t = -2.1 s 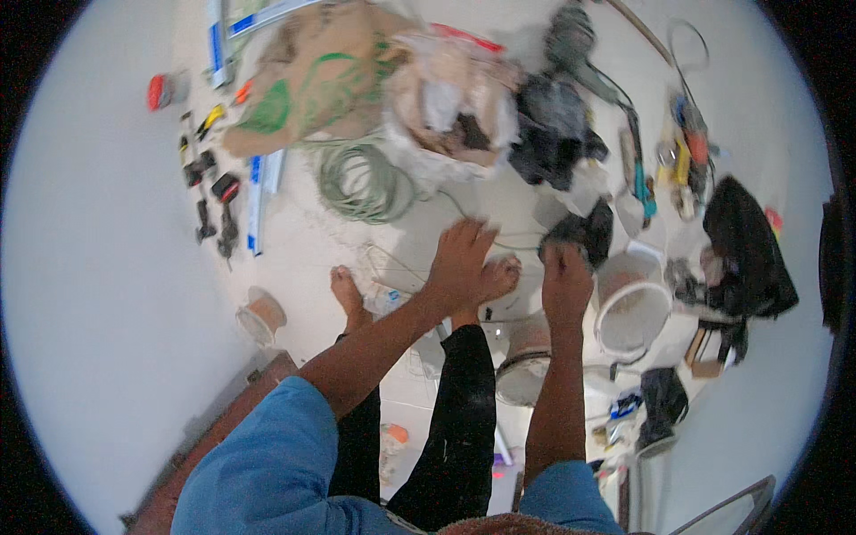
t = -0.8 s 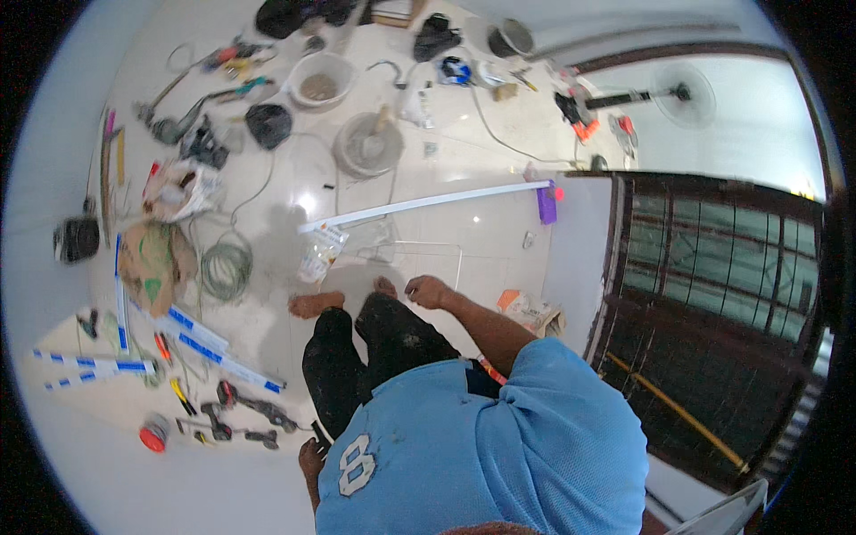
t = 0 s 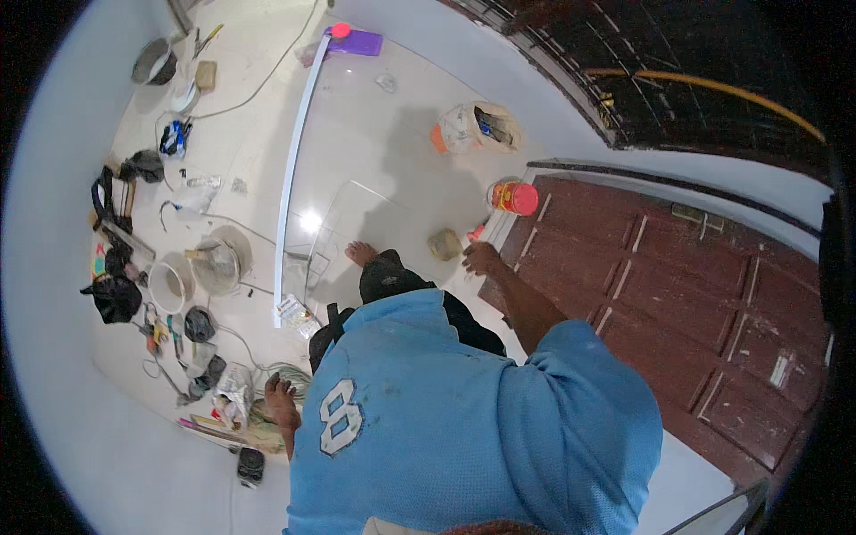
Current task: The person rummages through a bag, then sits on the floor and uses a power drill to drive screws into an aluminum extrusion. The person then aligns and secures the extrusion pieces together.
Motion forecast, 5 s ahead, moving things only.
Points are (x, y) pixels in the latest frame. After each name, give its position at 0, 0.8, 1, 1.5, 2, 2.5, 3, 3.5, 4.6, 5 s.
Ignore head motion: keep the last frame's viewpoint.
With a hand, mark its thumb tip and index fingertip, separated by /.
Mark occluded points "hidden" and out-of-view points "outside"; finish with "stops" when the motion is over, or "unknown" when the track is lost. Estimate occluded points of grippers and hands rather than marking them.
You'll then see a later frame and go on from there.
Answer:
left hand: (284, 382)/(280, 373) (237, 258)/(239, 260) (177, 180)/(184, 182) (162, 71)/(167, 76) outside outside outside outside outside outside
right hand: (468, 249)/(463, 254) (362, 101)/(362, 97) (319, 78)/(321, 79) (321, 28)/(325, 31) outside outside outside outside outside unknown

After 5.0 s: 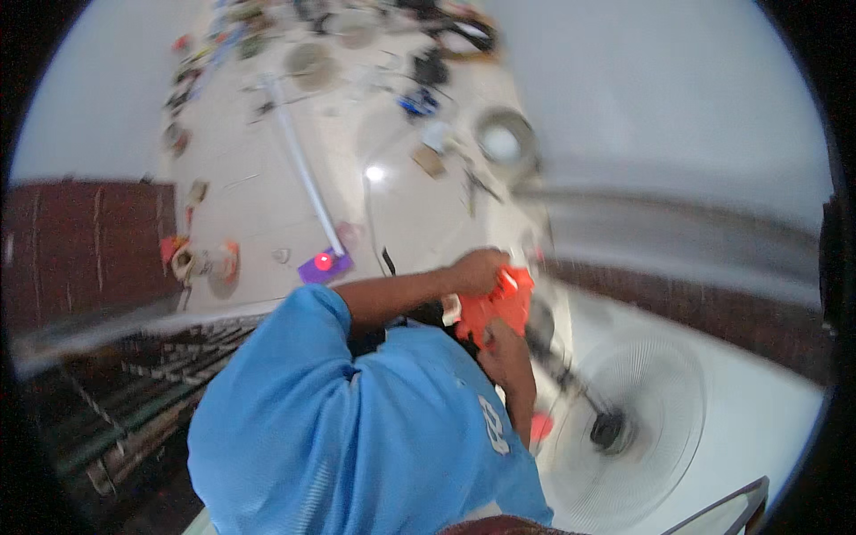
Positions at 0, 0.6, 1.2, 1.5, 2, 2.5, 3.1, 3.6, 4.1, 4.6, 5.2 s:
orange plastic bag: (495, 305) (411, 169) (365, 234) (329, 206) (197, 147) (151, 121) (130, 101) (118, 78) (129, 58) (158, 24) (184, 2)
left hand: (494, 285)/(506, 275) (400, 183)/(394, 178) (352, 253)/(347, 244) (319, 220)/(322, 211) (194, 164)/(181, 147) (145, 138)/(147, 120) (124, 114)/(127, 100) (117, 89)/(119, 78) (123, 65)/(127, 58) (151, 35)/(155, 31) (163, 31)/(165, 30)
right hand: (486, 352)/(491, 339) (461, 199)/(456, 195) (413, 215)/(413, 212) (380, 202)/(385, 200) (248, 152)/(251, 151) (170, 145)/(170, 148) (139, 108)/(141, 115) (137, 69)/(137, 68) (136, 59)/(137, 57) (161, 31)/(160, 31) (187, 2)/(189, 1)

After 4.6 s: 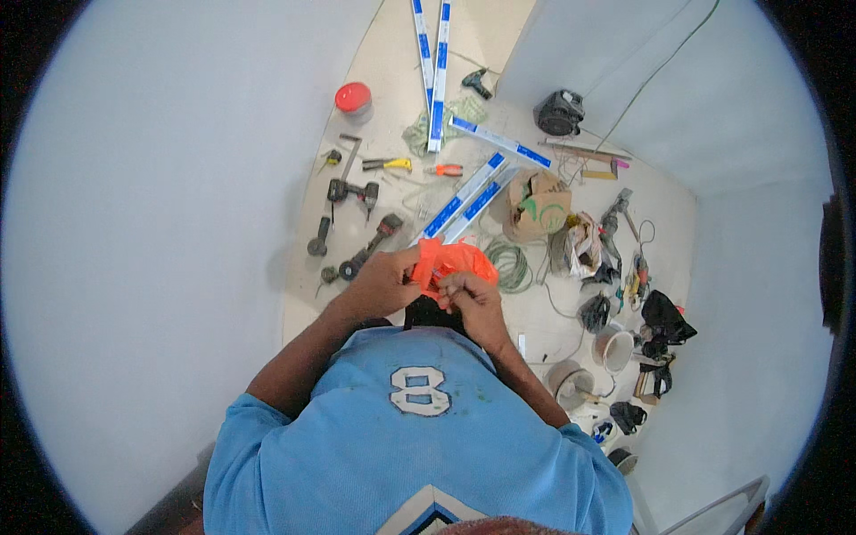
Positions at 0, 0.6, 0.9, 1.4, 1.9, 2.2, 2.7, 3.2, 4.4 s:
orange plastic bag: (452, 265) (472, 138) (499, 138) (476, 134) (422, 169) (403, 187) (408, 191) (419, 146) (419, 146)
teal cordless drill: (476, 83) (476, 83) (476, 83) (476, 83) (476, 83) (476, 83) (468, 87) (479, 73) (428, 102)
long metal screw: hidden hidden hidden hidden hidden hidden hidden (449, 149) (463, 92)
left hand: (416, 286)/(425, 266) (371, 145)/(371, 137) (371, 90)/(376, 86) (356, 15)/(352, 17) (387, 15)/(386, 17) (459, 80)/(456, 79) (481, 81)/(476, 78) (492, 65)/(495, 63) (438, 99)/(447, 96)
right hand: (448, 290)/(445, 287) (490, 141)/(498, 147) (500, 147)/(505, 154) (468, 136)/(468, 146) (414, 162)/(412, 171) (393, 185)/(393, 191) (393, 186)/(396, 193) (436, 143)/(441, 148) (455, 90)/(467, 93)

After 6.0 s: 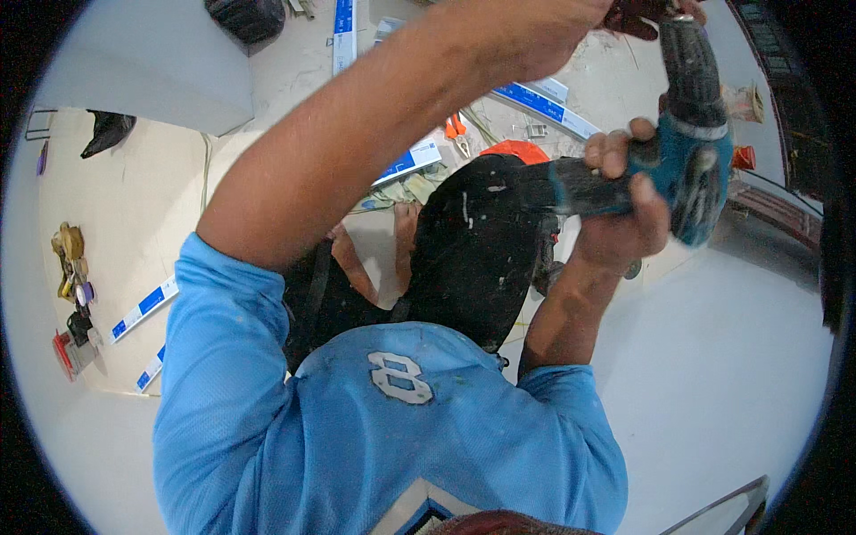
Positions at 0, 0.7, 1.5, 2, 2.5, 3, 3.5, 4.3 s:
teal cordless drill: (675, 167) (637, 200) (617, 224) (605, 217) (600, 215) (488, 258) (452, 295) (490, 284)
long aluminium extrusion with blue labels: (401, 165) (306, 204) (271, 38) (259, 44) (259, 48) (252, 65) (237, 56) (238, 57)
long metal screw: hidden (626, 66) outside outside outside outside (352, 42) (369, 41)
right hand: (632, 185)/(641, 102) (614, 232)/(622, 181) (555, 245)/(579, 190) (536, 237)/(560, 188) (530, 237)/(555, 181) (446, 275)/(527, 183) (459, 307)/(467, 245) (486, 280)/(487, 240)

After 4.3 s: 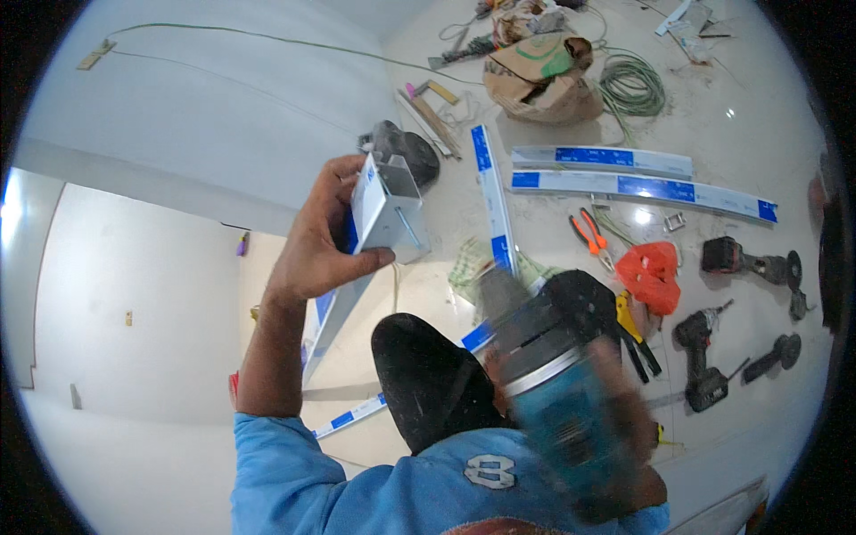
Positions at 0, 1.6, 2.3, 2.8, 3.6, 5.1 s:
teal cordless drill: (555, 395) (650, 342) (650, 342) (650, 342) (650, 342) hidden
long aluminium extrusion with blue labels: (372, 227) (466, 320) (460, 322) (460, 321) (468, 340) (447, 346)
short aluminium extrusion with blue labels: (492, 198) (492, 198) (492, 198) (492, 198) (492, 198) (478, 183)
long metal screw: (409, 229) (513, 339) (511, 336) (512, 333) hidden (528, 356)
left hand: (388, 254)/(374, 156) (473, 350)/(475, 278) (468, 352)/(472, 278) (468, 352)/(472, 278) (458, 367)/(496, 304) (491, 193)/(493, 207)
right hand: (557, 391)/(565, 355) (518, 356)/(526, 353) (513, 355)/(519, 348) (514, 352)/(517, 349) (526, 360)/(528, 361) (547, 338)/(554, 331)

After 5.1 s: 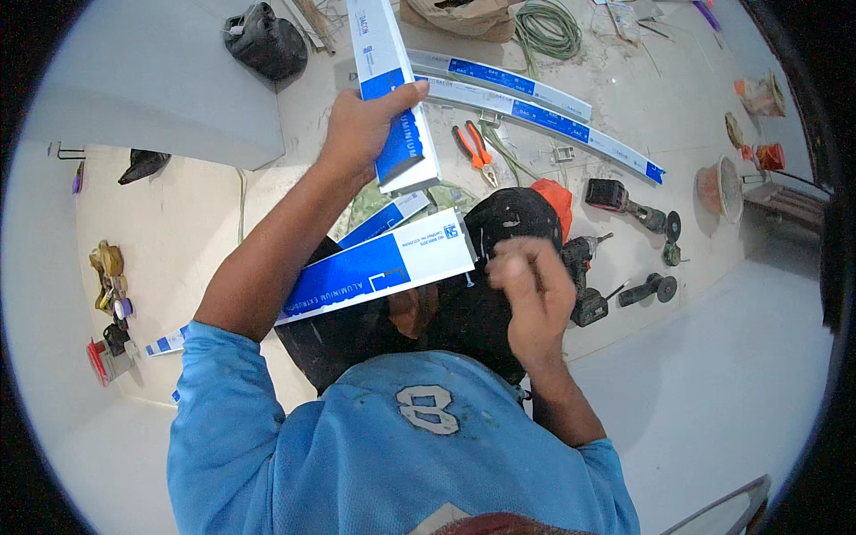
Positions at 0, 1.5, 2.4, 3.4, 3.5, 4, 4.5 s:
long aluminium extrusion with blue labels: (361, 272) (365, 277) (360, 271) (357, 271) (355, 272) (391, 277) (413, 243)
short aluminium extrusion with blue labels: (387, 74) (390, 103) (397, 108) (404, 106) (406, 111) (464, 91) (478, 49)
left hand: (419, 85)/(407, 102) (418, 80)/(410, 81) (427, 85)/(422, 92) (433, 87)/(428, 91) (434, 89)/(430, 92) (493, 76)/(481, 76) (506, 31)/(492, 36)
right hand: (496, 259)/(494, 250) (449, 212)/(457, 197) (443, 239)/(458, 209) (452, 234)/(461, 218) (453, 229)/(461, 220) (517, 216)/(521, 212) (543, 166)/(543, 165)

